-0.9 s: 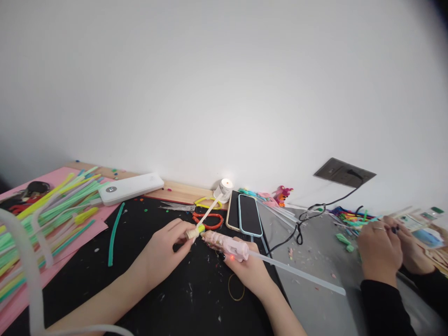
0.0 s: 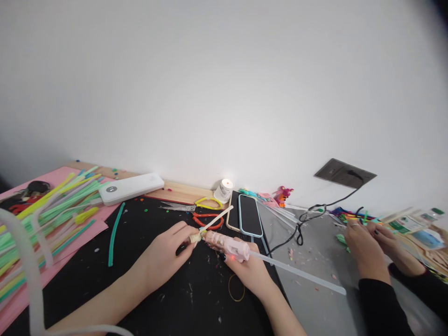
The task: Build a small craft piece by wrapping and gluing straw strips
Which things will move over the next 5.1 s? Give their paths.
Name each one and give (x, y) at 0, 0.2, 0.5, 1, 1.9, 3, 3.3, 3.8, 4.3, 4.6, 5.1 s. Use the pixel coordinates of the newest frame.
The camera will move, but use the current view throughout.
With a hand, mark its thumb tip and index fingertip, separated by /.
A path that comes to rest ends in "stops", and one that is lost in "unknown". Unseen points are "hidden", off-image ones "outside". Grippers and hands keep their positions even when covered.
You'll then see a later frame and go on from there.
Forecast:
pink hot glue gun: (229, 245) (228, 246) (229, 246) (229, 246) (231, 248) (237, 254) (237, 257) (253, 232) (282, 234) (278, 239) (283, 245)
cream, blue and yellow wrapped craft piece: (197, 236) (197, 236) (197, 234) (197, 235) (197, 233) (197, 234) (196, 234) (194, 227) (197, 232) (200, 238) (203, 246)
left hand: (194, 240)/(201, 238) (194, 240)/(201, 238) (194, 240)/(200, 236) (197, 238)/(198, 233) (196, 233)/(196, 232) (192, 233)/(194, 232) (191, 234)/(194, 233) (191, 227)/(193, 223) (198, 233)/(198, 229) (201, 240)/(201, 234) (202, 250)/(209, 250)
right hand: (227, 254)/(235, 261) (227, 255)/(235, 261) (227, 256)/(235, 263) (228, 255)/(235, 262) (228, 256)/(237, 261) (231, 264)/(238, 267) (229, 266)/(236, 269) (248, 238)/(246, 234) (285, 242)/(282, 232) (289, 250)/(282, 234) (249, 233)/(244, 217)

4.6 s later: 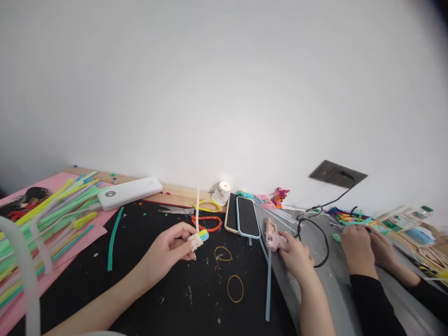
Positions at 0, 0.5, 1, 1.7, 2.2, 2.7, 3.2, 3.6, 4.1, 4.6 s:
cream, blue and yellow wrapped craft piece: (198, 240) (202, 247) (196, 238) (189, 225) (192, 226) (195, 230) (196, 234) (192, 236) (188, 239) (189, 247)
left hand: (199, 241)/(199, 236) (201, 251)/(207, 251) (197, 242)/(200, 241) (190, 226)/(188, 223) (189, 228)/(188, 222) (192, 231)/(192, 230) (194, 232)/(193, 234) (194, 233)/(195, 235) (193, 227)/(186, 241) (197, 232)/(194, 253)
right hand: (286, 250)/(278, 235) (245, 233)/(241, 218) (218, 240)/(209, 240) (213, 242)/(204, 239) (213, 241)/(207, 239) (213, 240)/(209, 238) (211, 241)/(210, 241) (209, 245)/(206, 243) (204, 250)/(201, 251) (199, 253)/(200, 245)

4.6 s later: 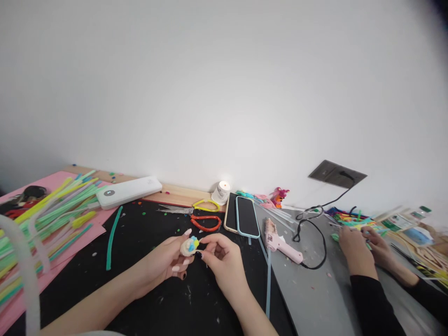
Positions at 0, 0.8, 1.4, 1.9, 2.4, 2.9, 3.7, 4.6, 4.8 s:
cream, blue and yellow wrapped craft piece: (189, 246) (189, 254) (197, 244) (199, 241) (197, 236) (195, 235) (194, 235) (205, 261) (199, 247)
left hand: (197, 232)/(193, 253) (197, 230)/(193, 262) (197, 232)/(203, 260) (197, 233)/(198, 243) (198, 239)/(192, 230) (194, 238)/(197, 230) (193, 237)/(197, 232) (200, 261)/(208, 265) (199, 248)/(203, 249)
right hand: (199, 253)/(200, 244) (191, 264)/(188, 252) (195, 255)/(197, 245) (197, 251)/(199, 243) (200, 246)/(203, 234) (206, 243)/(211, 242) (205, 249)/(207, 240) (223, 230)/(223, 237) (240, 226)/(238, 227)

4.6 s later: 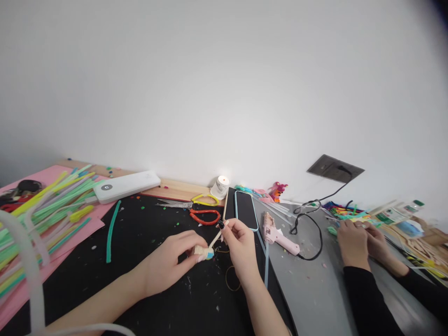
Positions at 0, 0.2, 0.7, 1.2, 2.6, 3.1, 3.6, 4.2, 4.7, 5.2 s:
pink hot glue gun: (274, 234) (274, 234) (274, 234) (272, 233) (229, 237) (229, 239) (228, 240) stops
cream, blue and yellow wrapped craft piece: (204, 253) (198, 239) (196, 232) (195, 230) stops
left hand: (199, 253)/(207, 257) (198, 240)/(202, 241) (197, 232)/(198, 230) (195, 232)/(197, 229) (195, 232)/(198, 232) (192, 234)/(199, 231) (192, 232)/(197, 228) (195, 229)/(194, 225) stops
right hand: (222, 223)/(222, 230) (238, 219)/(237, 220) (289, 227)/(280, 223) (282, 244)/(277, 229) (223, 247)/(215, 232) (224, 248)/(216, 233) unknown

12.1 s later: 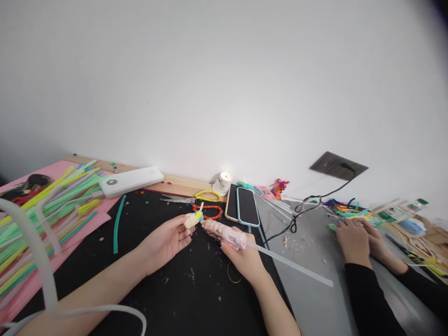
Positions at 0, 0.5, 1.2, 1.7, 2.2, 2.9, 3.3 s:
left hand: (190, 218)/(194, 217) (190, 218)/(194, 217) (194, 219)/(195, 218) (198, 219)/(197, 219) (199, 222)/(198, 217) (198, 225)/(200, 217) (195, 224)/(199, 217)

